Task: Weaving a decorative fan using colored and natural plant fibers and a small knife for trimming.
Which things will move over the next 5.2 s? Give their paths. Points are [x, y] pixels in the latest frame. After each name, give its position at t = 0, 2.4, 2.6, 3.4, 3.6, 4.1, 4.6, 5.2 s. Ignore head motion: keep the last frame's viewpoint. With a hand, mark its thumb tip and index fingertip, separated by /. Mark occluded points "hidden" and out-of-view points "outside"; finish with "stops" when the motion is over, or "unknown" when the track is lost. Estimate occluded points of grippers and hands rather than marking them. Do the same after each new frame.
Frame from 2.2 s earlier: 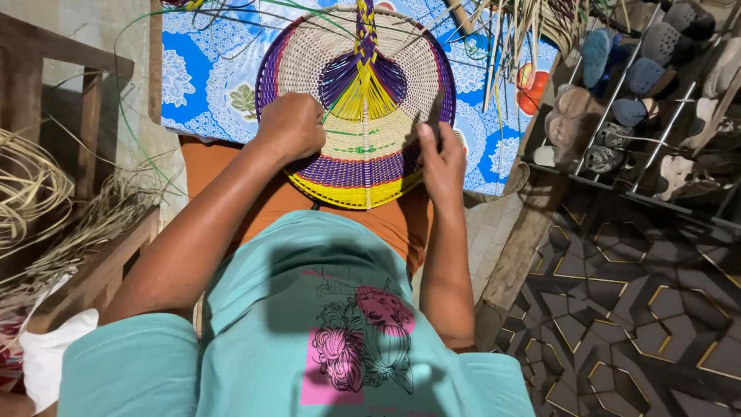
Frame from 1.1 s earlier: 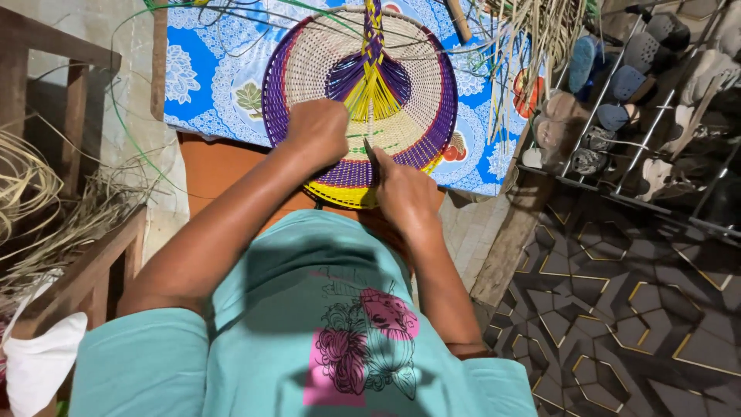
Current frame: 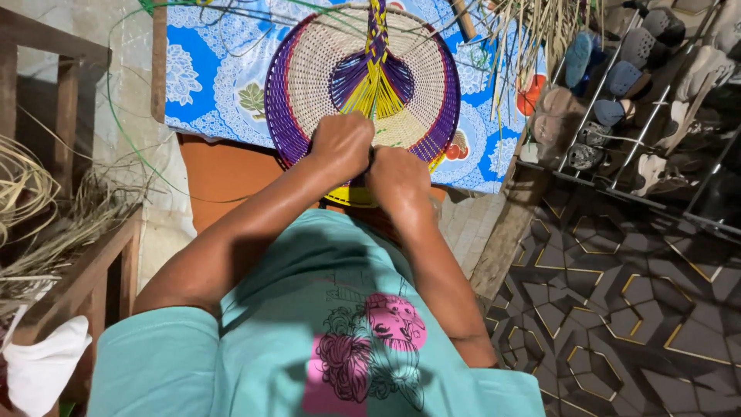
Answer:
small dark knife: [372, 156] [444, 340] [477, 234] [437, 177] [637, 186] [400, 169] [466, 130] [413, 123]
long green fiber strand: [377, 131] [425, 226] [402, 207] [390, 179] [446, 166] [386, 162] [397, 148] [388, 135]
left hand: [357, 143]/[356, 140] [378, 203]/[366, 211] [378, 200]/[378, 202] [361, 185]/[370, 187] [305, 168]/[291, 181] [379, 181]/[377, 191] [345, 146]/[346, 153] [347, 136]/[357, 132]
right hand: [383, 165]/[378, 171] [512, 366]/[530, 361] [436, 218]/[449, 219] [422, 187]/[424, 177] [600, 182]/[607, 170] [397, 188]/[399, 171] [440, 144]/[440, 146] [402, 136]/[418, 147]

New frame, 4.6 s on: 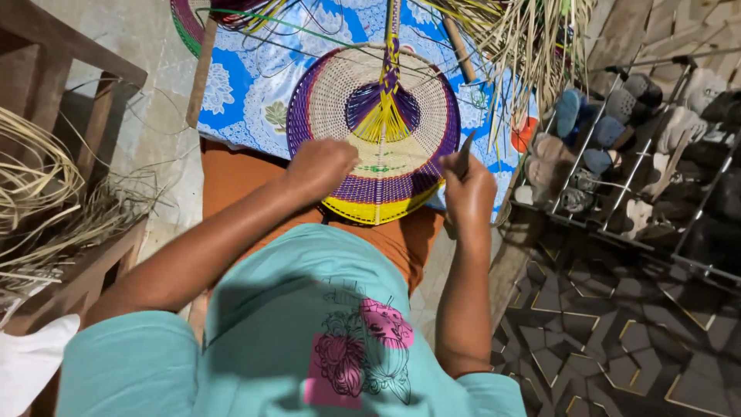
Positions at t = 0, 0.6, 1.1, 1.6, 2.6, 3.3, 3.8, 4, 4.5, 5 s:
small dark knife: [463, 155] [415, 146] [394, 153] [434, 145] [426, 140] [439, 140] [411, 140] [415, 143] [411, 140] [402, 137]
long green fiber strand: [399, 169] [391, 155] [381, 168] [397, 156] [393, 155] [396, 155] [380, 151] [384, 152] [384, 153] [360, 155]
left hand: [351, 165]/[351, 172] [354, 155]/[363, 153] [351, 157]/[362, 156] [351, 155]/[365, 153] [352, 155]/[363, 154] [355, 153]/[363, 153] [353, 151]/[348, 146] [355, 148]/[349, 142] [362, 149]/[361, 153] [340, 162]/[331, 166]
right hand: [439, 167]/[439, 169] [404, 158]/[418, 168] [394, 166]/[407, 169] [412, 160]/[423, 167] [408, 159]/[417, 166] [408, 155]/[424, 162] [389, 153]/[398, 157] [400, 151]/[403, 151] [400, 149]/[404, 148] [387, 152]/[404, 154]

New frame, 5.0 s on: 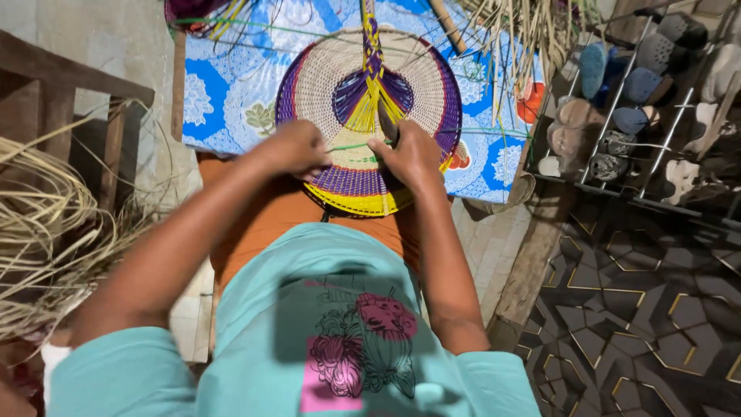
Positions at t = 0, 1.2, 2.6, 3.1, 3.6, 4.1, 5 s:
long green fiber strand: [347, 147] [374, 142] [373, 142] [321, 150] [352, 145] [373, 143] [340, 143]
left hand: [327, 158]/[319, 162] [356, 140]/[356, 144] [351, 142]/[344, 147] [261, 157]/[248, 163] [324, 147]/[314, 145] [360, 150]/[345, 151] [302, 141]/[297, 143]
right hand: [373, 141]/[393, 141] [384, 141]/[391, 142] [387, 139]/[393, 141] [382, 141]/[392, 142] [389, 139]/[395, 139] stops

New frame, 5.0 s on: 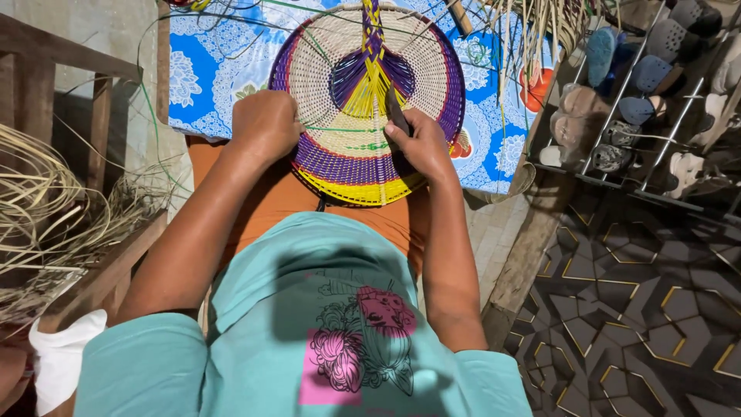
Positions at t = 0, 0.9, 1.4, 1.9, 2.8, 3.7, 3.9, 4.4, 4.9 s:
small dark knife: [397, 112] [402, 144] [376, 153] [372, 151] [370, 149] [402, 140] [451, 180] [406, 185] [455, 166]
long green fiber strand: [336, 130] [337, 129] [335, 130] [364, 126] [366, 120] [369, 149] [381, 186] [384, 186] [394, 178]
left hand: [296, 128]/[291, 130] [290, 128]/[291, 127] [289, 129]/[291, 129] [345, 133]/[345, 132] [350, 135]/[348, 132] [352, 161]/[346, 170] [343, 193]/[339, 209] [382, 196]/[373, 209] [346, 195]/[343, 195]
right hand: [388, 128]/[393, 128] [409, 155]/[401, 143] [391, 171]/[378, 151] [388, 169]/[377, 165] [387, 172]/[378, 162] [376, 159]/[383, 136] [432, 186]/[437, 179] [387, 188]/[395, 183] [432, 177]/[446, 187]

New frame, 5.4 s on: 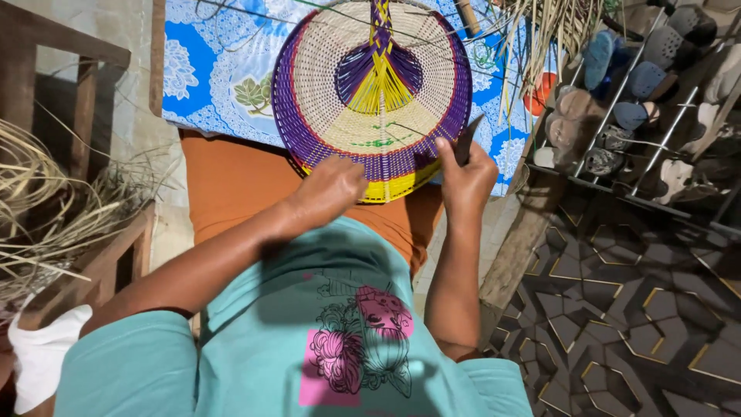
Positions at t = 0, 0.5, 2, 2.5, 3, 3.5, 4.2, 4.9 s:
small dark knife: [465, 140] [424, 121] [445, 110] [431, 110] [448, 108] [412, 109] stops
long green fiber strand: [405, 130] [389, 130] [397, 130] [391, 131] [396, 131] [373, 128] [384, 126] [385, 122]
left hand: [361, 188]/[353, 191] [347, 131]/[357, 131] [350, 135]/[363, 131] [353, 136]/[356, 136] [355, 138]/[358, 131] [354, 134]/[344, 123] [347, 123]/[341, 124] [355, 129]/[361, 132]
right hand: [437, 146]/[449, 163] [408, 137]/[424, 144] [413, 130]/[429, 137] [410, 133]/[423, 141] [412, 131]/[430, 136] [387, 128]/[399, 130] [404, 121]/[408, 122] [398, 123]/[402, 123]

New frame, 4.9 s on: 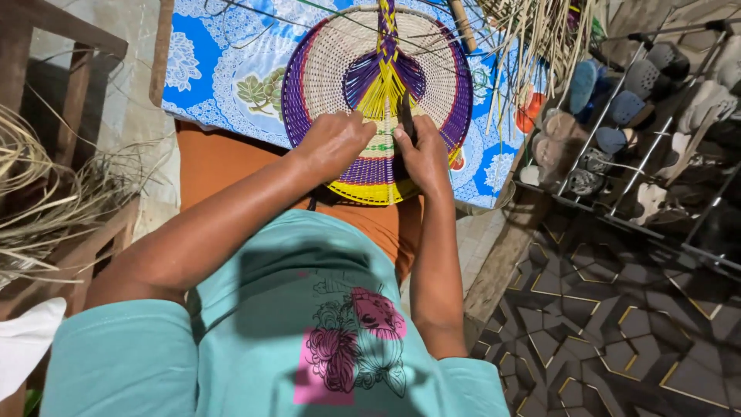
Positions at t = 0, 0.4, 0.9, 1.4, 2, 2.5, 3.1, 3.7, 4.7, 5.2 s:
small dark knife: [406, 118] [405, 118] [432, 141] [425, 129] [412, 125] [433, 120] [432, 122] [427, 122] [386, 132] [392, 126]
long green fiber strand: [383, 130] [318, 132] [387, 136] [389, 140] [387, 137] [393, 137] [392, 136] [386, 138] [364, 131] [346, 130]
left hand: [354, 135]/[359, 138] [238, 130]/[236, 136] [355, 142]/[349, 141] [350, 134]/[350, 133] [345, 137]/[356, 135] [344, 135]/[359, 135] [342, 134]/[355, 134] [346, 135]/[352, 136] [347, 131]/[344, 121] [303, 125]/[297, 137]
right hand: [396, 131]/[399, 132] [386, 136]/[401, 133] [397, 145]/[396, 140] [405, 150]/[418, 160] [399, 148]/[408, 154] [409, 142]/[423, 149] [408, 141]/[421, 150] [395, 142]/[409, 151] [382, 146]/[386, 132] [381, 142]/[393, 129]

